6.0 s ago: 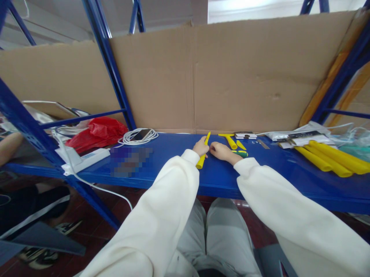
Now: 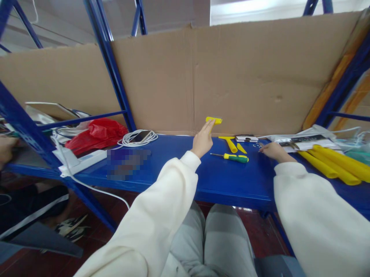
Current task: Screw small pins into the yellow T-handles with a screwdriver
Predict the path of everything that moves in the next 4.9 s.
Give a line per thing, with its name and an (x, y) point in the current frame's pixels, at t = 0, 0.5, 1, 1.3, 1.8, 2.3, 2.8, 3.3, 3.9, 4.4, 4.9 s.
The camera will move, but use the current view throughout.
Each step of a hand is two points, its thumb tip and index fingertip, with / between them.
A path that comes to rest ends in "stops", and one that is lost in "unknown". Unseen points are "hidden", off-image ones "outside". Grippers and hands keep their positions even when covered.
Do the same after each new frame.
yellow T-shaped scraper handle: (213, 121) (222, 136) (223, 139) (223, 139) stops
thin metal blade: hidden hidden hidden hidden hidden hidden hidden (226, 138) (265, 145) stops
left hand: (209, 136)/(216, 119) (209, 147)/(223, 139) (210, 149)/(224, 142) (210, 150)/(225, 142) stops

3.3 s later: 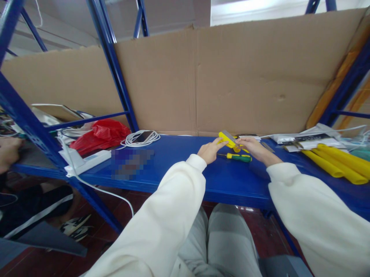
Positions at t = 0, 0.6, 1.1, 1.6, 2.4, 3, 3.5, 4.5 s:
yellow T-shaped scraper handle: (227, 140) (225, 141) (225, 141) (225, 141) (231, 146) (228, 145) stops
thin metal blade: (230, 137) (268, 144) stops
right hand: (233, 140)/(234, 144) (272, 146)/(279, 147) (271, 147)/(278, 149) unknown

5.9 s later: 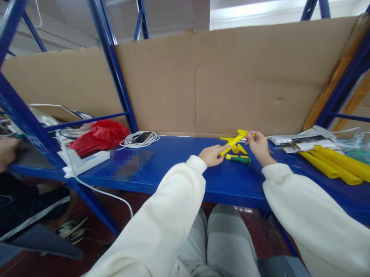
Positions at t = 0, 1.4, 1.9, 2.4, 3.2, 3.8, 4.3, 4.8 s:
yellow T-shaped scraper handle: (232, 143) (228, 142) (215, 147) (218, 145) (221, 144) (231, 145) (229, 143) (227, 143)
left hand: (221, 157)/(229, 146) (230, 154)/(231, 144) (219, 153)/(219, 147) (222, 150)/(223, 146) (226, 149)/(229, 147) (230, 144)/(233, 141) (230, 150)/(232, 147) (228, 150)/(232, 147)
right hand: (245, 132)/(245, 134) (230, 144)/(226, 138) (236, 145)/(232, 145) (243, 145)/(240, 146) (244, 145)/(240, 147) (243, 145)/(239, 146) (240, 150)/(235, 149) (239, 151)/(234, 150)

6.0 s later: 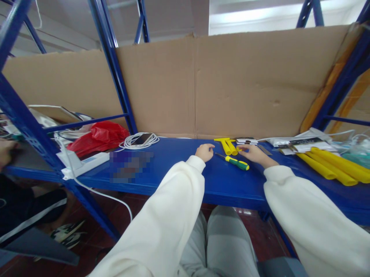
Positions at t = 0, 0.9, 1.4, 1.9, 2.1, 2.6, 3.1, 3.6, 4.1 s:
yellow T-shaped scraper handle: (327, 155) (321, 153) (321, 153) (276, 126) (234, 129) (223, 138) (223, 147) (191, 140) (189, 141)
black and white packaging card: (305, 143) (307, 143) (306, 144) (267, 118) (225, 125) (215, 133) (211, 134) (212, 139) (210, 140)
left hand: (211, 149)/(215, 146) (211, 149)/(216, 145) (212, 149)/(217, 146) (216, 144)/(209, 132) (218, 141)/(214, 131) (221, 142)/(218, 136) (207, 133)/(211, 134) (187, 135)/(192, 133) (191, 134)/(189, 134)
right hand: (239, 151)/(234, 149) (316, 147)/(318, 147) (319, 156)/(316, 156) (272, 129)/(274, 121) (231, 130)/(233, 122) (218, 139)/(223, 129) (217, 137)/(221, 137) (220, 133)/(228, 139) (219, 139)/(223, 142)

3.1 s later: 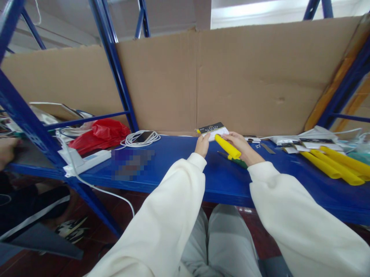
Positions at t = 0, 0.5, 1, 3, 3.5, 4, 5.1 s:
green and yellow screwdriver: (238, 162) (238, 162) (238, 162) (238, 162) (238, 162) hidden (235, 147)
yellow T-shaped scraper handle: (226, 145) (192, 138) (191, 139) hidden hidden (208, 152) (206, 154)
black and white packaging card: (213, 132) (214, 137) (212, 138) (248, 138) stops
left hand: (209, 131)/(213, 132) (189, 133)/(193, 131) (192, 132)/(191, 132) unknown
right hand: (219, 135)/(223, 135) (222, 130)/(231, 137) (222, 137)/(225, 140) (254, 135)/(253, 130) (249, 137)/(249, 134) unknown

